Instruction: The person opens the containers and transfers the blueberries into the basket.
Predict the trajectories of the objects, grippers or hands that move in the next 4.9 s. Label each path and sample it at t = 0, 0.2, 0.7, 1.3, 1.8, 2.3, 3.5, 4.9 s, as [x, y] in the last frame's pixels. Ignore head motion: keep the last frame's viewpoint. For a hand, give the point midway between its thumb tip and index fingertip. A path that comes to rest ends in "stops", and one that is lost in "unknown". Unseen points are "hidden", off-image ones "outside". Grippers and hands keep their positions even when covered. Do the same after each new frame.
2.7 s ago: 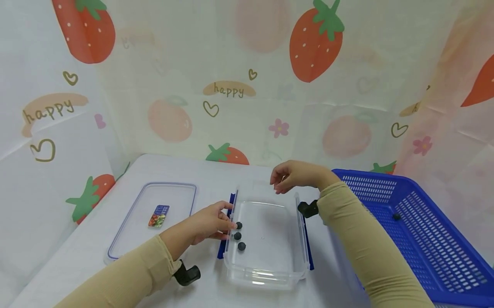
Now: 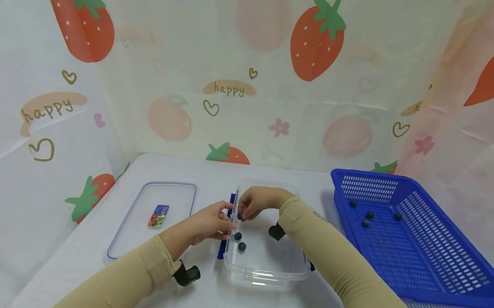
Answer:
dark round blueberry: [240, 216] [242, 212] [267, 186] [328, 172] [353, 184] [356, 192] hidden hidden
right hand: [239, 212] [241, 208] [265, 185] [320, 174] [344, 183] [348, 190] [281, 182] [240, 227]

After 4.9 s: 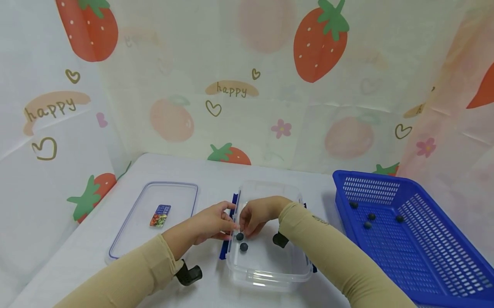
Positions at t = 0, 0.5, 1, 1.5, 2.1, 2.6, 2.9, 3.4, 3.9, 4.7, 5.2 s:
dark round blueberry: [240, 236] [240, 233] [241, 224] [241, 223] [245, 214] [277, 184] [307, 176] [356, 181] [362, 192] [386, 207] [386, 207]
right hand: [242, 227] [240, 227] [240, 219] [240, 218] [245, 210] [273, 184] [300, 177] [342, 182] [350, 190] [347, 184] [308, 174]

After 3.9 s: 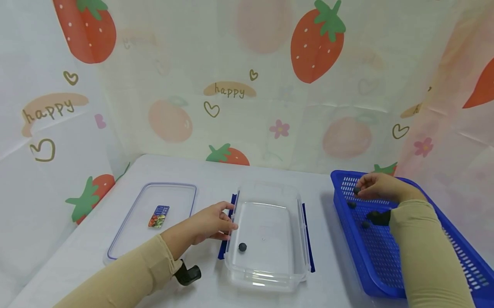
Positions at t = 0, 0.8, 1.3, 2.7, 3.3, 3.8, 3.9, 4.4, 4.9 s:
dark round blueberry: [357, 191] [378, 205] [378, 205] [378, 205] [378, 205] [378, 205] [378, 205] [378, 205] hidden
dark round blueberry: [242, 247] [242, 247] [242, 247] [242, 247] [242, 247] [244, 241] [244, 238] [255, 209] [305, 184]
right hand: [347, 190] [345, 184] [306, 174] [241, 235] [239, 240] [242, 234] [242, 232] [253, 206] [299, 184]

